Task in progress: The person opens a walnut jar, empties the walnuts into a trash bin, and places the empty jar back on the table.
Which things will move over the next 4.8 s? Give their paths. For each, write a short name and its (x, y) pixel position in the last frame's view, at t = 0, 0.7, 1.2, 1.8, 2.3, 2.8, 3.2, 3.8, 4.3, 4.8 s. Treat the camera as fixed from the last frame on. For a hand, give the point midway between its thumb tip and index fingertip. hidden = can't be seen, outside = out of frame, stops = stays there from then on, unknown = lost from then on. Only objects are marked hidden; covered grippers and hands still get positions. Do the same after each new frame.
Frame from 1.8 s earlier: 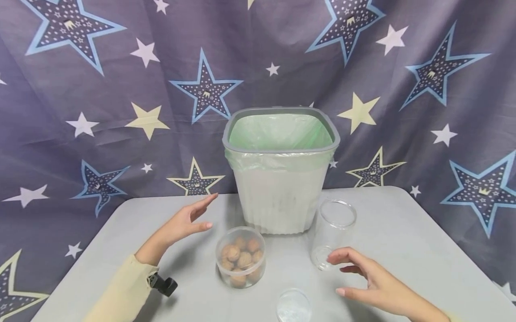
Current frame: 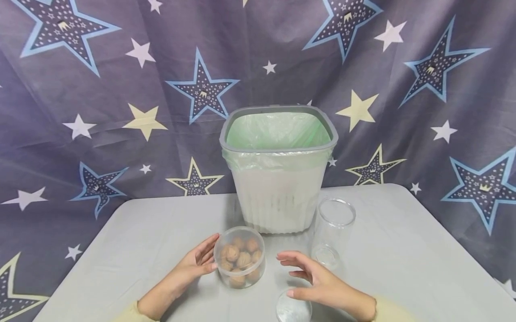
clear plastic jar of walnuts: (240, 260) (240, 260) (240, 260) (241, 260) (241, 260) (241, 260) (246, 259) (260, 260) (267, 258) (265, 250)
translucent round screw lid of the walnut jar: (239, 250) (239, 250) (240, 249) (240, 250) (240, 250) (240, 249) (247, 248) (262, 247) (268, 245) (269, 240)
left hand: (215, 247) (217, 254) (220, 253) (222, 254) (222, 254) (222, 254) (229, 251) (245, 250) (252, 248) (254, 243)
right hand: (278, 271) (266, 270) (258, 253) (250, 247) (245, 246) (244, 248) (252, 247) (269, 247) (275, 244) (271, 238)

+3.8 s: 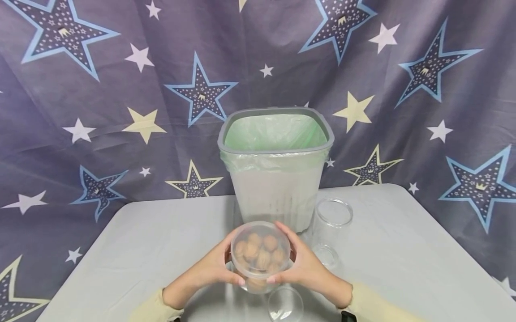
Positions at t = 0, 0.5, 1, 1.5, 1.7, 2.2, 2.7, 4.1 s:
clear plastic jar of walnuts: (259, 260) (265, 258) (263, 250) (265, 251) (265, 253) (266, 256) (268, 254) (264, 269)
translucent round screw lid of the walnut jar: (260, 248) (266, 245) (267, 241) (268, 242) (268, 245) (270, 248) (272, 246) (268, 257)
left hand: (243, 250) (250, 249) (253, 243) (254, 245) (254, 246) (257, 248) (260, 246) (251, 254)

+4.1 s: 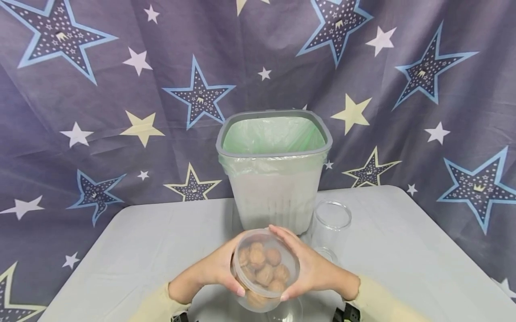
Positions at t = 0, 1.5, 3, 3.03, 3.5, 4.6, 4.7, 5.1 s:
clear plastic jar of walnuts: (264, 273) (263, 245) (267, 254) (267, 254) (268, 257) (271, 268) stops
translucent round screw lid of the walnut jar: (267, 261) (267, 237) (272, 245) (272, 245) (273, 247) (277, 256) (277, 257) (274, 253)
left hand: (250, 258) (254, 240) (257, 247) (257, 248) (257, 250) (259, 257) (259, 258) (256, 252)
right hand: (269, 258) (271, 236) (274, 243) (274, 243) (275, 245) (280, 250) (281, 250) (282, 243)

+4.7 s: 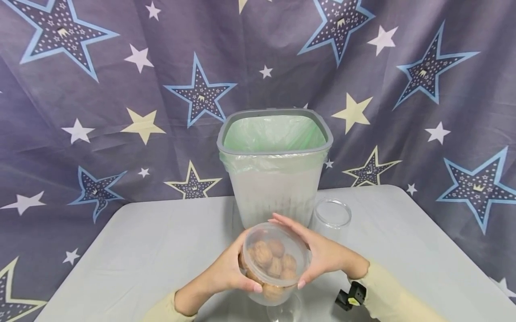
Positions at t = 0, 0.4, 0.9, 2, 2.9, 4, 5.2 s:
clear plastic jar of walnuts: (271, 267) (270, 263) (262, 247) (261, 240) (259, 240) (265, 248) (268, 263)
translucent round screw lid of the walnut jar: (277, 254) (274, 250) (265, 234) (264, 231) (263, 232) (269, 240) (272, 252)
left hand: (258, 255) (256, 250) (249, 238) (250, 235) (249, 237) (254, 242) (256, 254)
right hand: (281, 247) (282, 241) (279, 236) (272, 235) (269, 234) (274, 240) (279, 249)

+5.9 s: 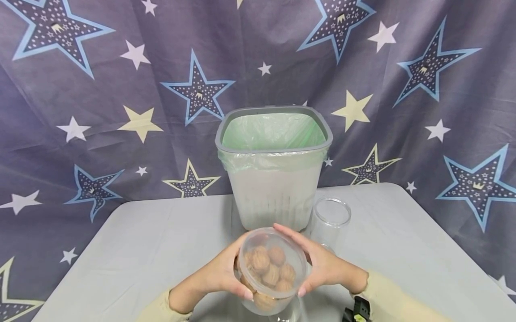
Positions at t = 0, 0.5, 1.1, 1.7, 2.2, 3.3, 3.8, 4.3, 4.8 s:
clear plastic jar of walnuts: (269, 273) (268, 271) (262, 247) (263, 243) (263, 241) (262, 239) (262, 245) (262, 246) (263, 250)
translucent round screw lid of the walnut jar: (272, 261) (272, 259) (266, 234) (268, 235) (267, 234) (266, 232) (267, 237) stops
left hand: (254, 260) (254, 258) (251, 239) (252, 239) (252, 238) (252, 237) (254, 240) stops
right hand: (282, 255) (283, 250) (279, 235) (276, 239) stops

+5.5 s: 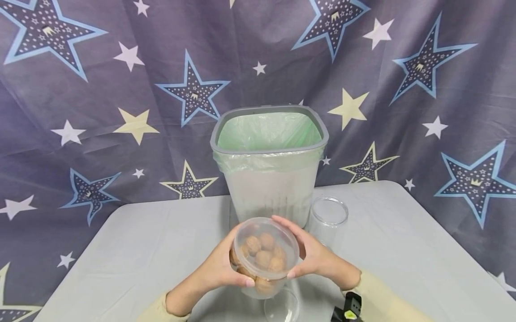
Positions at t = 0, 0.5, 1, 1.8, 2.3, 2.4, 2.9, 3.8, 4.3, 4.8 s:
clear plastic jar of walnuts: (264, 260) (265, 267) (265, 272) (258, 247) (258, 243) (258, 243) (257, 242) (258, 245) (261, 251) (262, 255)
translucent round screw lid of the walnut jar: (267, 248) (268, 254) (268, 261) (261, 234) (261, 233) (261, 233) (260, 234) (263, 238) (266, 243) (267, 247)
left hand: (250, 249) (251, 254) (251, 259) (247, 240) (247, 237) (247, 237) (246, 238) (249, 240) (252, 245) (251, 248)

